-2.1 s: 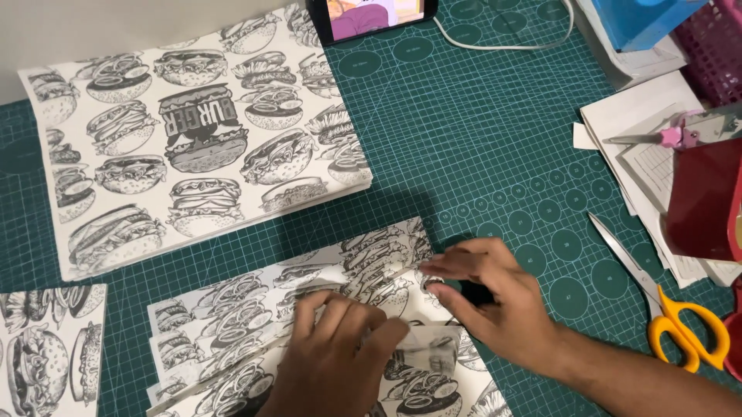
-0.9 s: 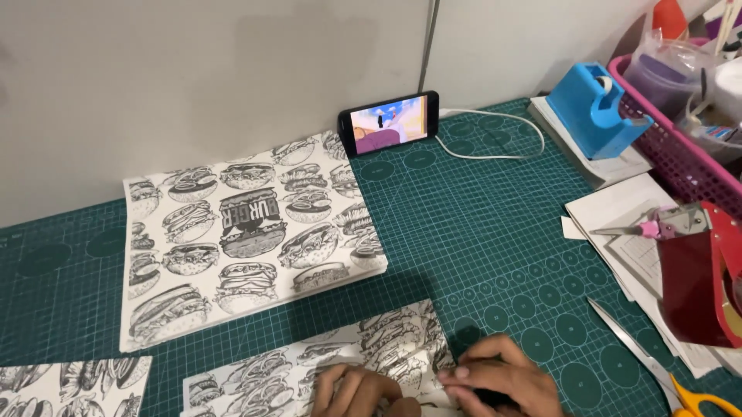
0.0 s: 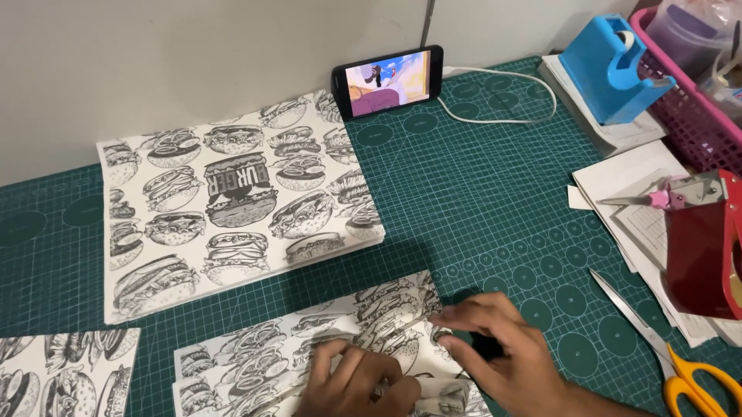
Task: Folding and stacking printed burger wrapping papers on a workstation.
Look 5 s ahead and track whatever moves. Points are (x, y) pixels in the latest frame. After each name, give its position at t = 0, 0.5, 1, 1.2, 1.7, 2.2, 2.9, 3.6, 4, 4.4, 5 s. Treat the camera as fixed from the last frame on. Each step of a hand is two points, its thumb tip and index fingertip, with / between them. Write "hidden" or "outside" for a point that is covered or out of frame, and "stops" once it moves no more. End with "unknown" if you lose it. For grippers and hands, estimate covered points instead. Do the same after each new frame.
bundle of burger-print wrapping papers: (427, 401) (425, 406) outside outside outside outside outside outside stops
left hand: (418, 390)/(412, 389) (417, 373)/(412, 383) (419, 384)/(416, 382) (419, 387)/(415, 382) (418, 379)/(416, 378) (425, 385)/(414, 381) (412, 376)/(414, 382) outside/(417, 389) outside/(419, 386) (436, 414)/(415, 388) (424, 395)/(413, 388)
right hand: (444, 347)/(441, 322) (447, 361)/(454, 341) (451, 359)/(466, 332) (448, 359)/(457, 339) (453, 363)/(469, 336) (442, 351)/(446, 329) (452, 367)/(472, 332) (445, 349)/(441, 324) (452, 370)/(464, 348) (444, 347)/(443, 320) (462, 364)/(477, 348)

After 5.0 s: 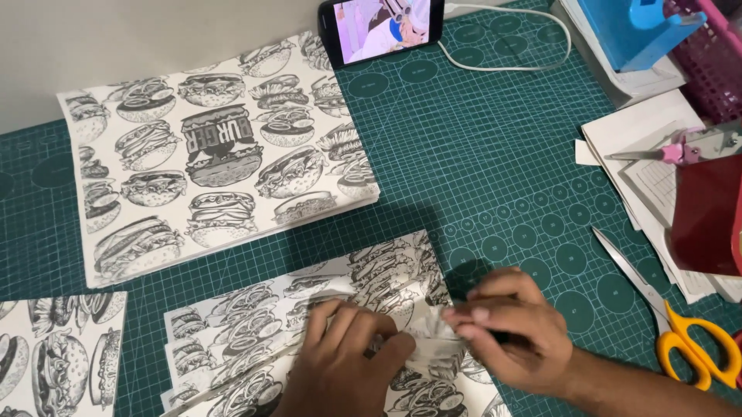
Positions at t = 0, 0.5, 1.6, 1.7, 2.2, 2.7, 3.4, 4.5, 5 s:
bundle of burger-print wrapping papers: (394, 400) (392, 400) outside outside outside outside outside (373, 392) outside
loose burger-print wrapping paper: (56, 359) (56, 359) (56, 359) (56, 359) (56, 359) (56, 359) (56, 359) (26, 415) hidden
left hand: (417, 355)/(406, 349) (429, 373)/(406, 350) (410, 341)/(407, 343) (410, 338)/(407, 338) (403, 334)/(406, 338) (410, 340)/(410, 336) (415, 358)/(406, 371) outside unknown
right hand: (456, 324)/(472, 309) (441, 314)/(451, 292) (445, 315)/(455, 286) (436, 309)/(441, 278) (439, 317)/(458, 290) (443, 324)/(473, 281) (445, 386)/(438, 320) (457, 322)/(445, 312) (448, 345)/(486, 356)

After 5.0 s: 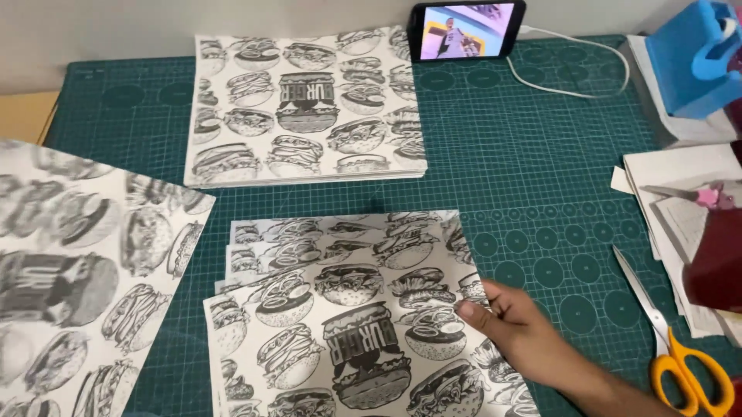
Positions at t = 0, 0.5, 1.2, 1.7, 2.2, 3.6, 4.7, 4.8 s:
bundle of burger-print wrapping papers: (365, 357) (369, 352) (352, 350) (358, 349) (360, 351) (430, 271) (632, 218) (634, 219)
right hand: (457, 308)/(489, 325) (456, 308)/(478, 324) (465, 311)/(441, 280) (473, 303)/(439, 279) (481, 290)/(462, 318) (595, 290)/(585, 262) (740, 325)/outside outside

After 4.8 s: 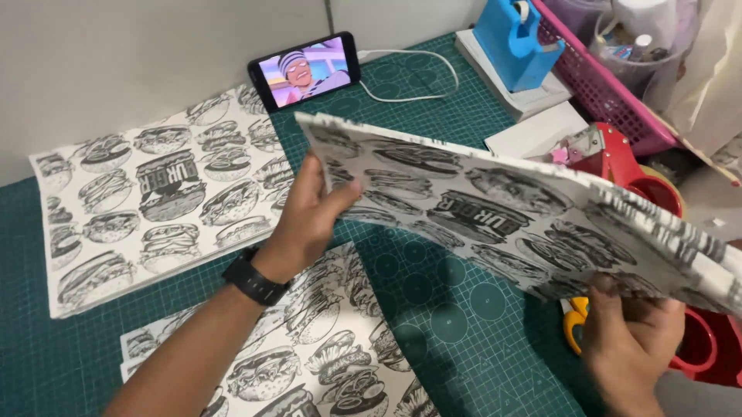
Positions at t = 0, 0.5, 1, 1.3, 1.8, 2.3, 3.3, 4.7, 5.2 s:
bundle of burger-print wrapping papers: (479, 214) (480, 207) (477, 224) (482, 227) (267, 139) (165, 168) (174, 184) stops
left hand: (361, 184)/(354, 153) (360, 189)/(356, 141) (343, 203)/(327, 156) (343, 214)/(347, 195) (76, 190)/(53, 161) (46, 209)/(34, 216) (23, 304)/(23, 279) (90, 308)/(48, 276) (90, 304)/(48, 276)
right hand: (601, 270)/(625, 241) (592, 267)/(624, 240) (591, 275)/(630, 259) (603, 259)/(609, 252) (395, 131)/(410, 88) (239, 138)/(262, 124) (241, 157)/(235, 141) (265, 141)/(268, 120) (266, 136)/(266, 115)

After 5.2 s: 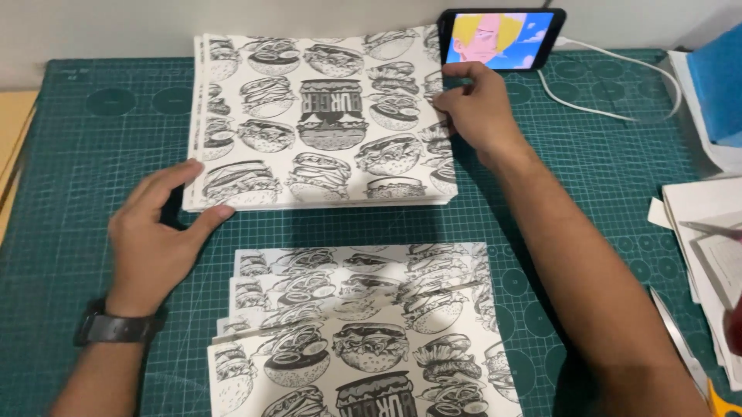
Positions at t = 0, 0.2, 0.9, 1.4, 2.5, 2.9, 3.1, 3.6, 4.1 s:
right hand: (439, 97)/(443, 72) (436, 98)/(442, 74) (437, 97)/(444, 64) (419, 80)/(438, 64) (369, 140)/(377, 113) (361, 76)/(375, 47) stops

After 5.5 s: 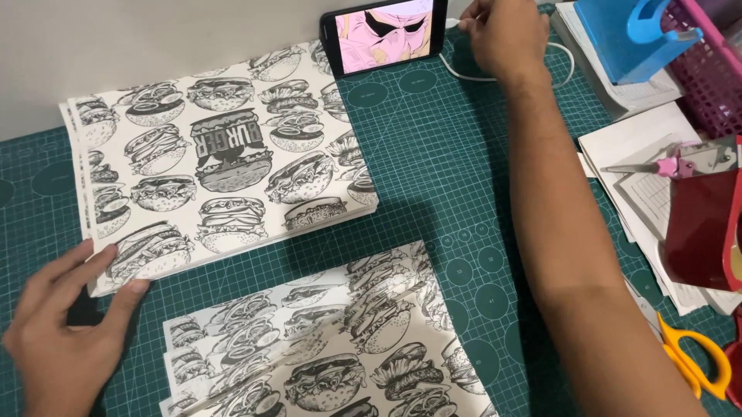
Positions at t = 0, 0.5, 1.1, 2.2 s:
white charging cable: (493, 79) (563, 64) (542, 68) (505, 54)
right hand: (468, 27)/(466, 25) (448, 67)/(458, 22) (452, 24)/(453, 22) (325, 66)/(315, 49)

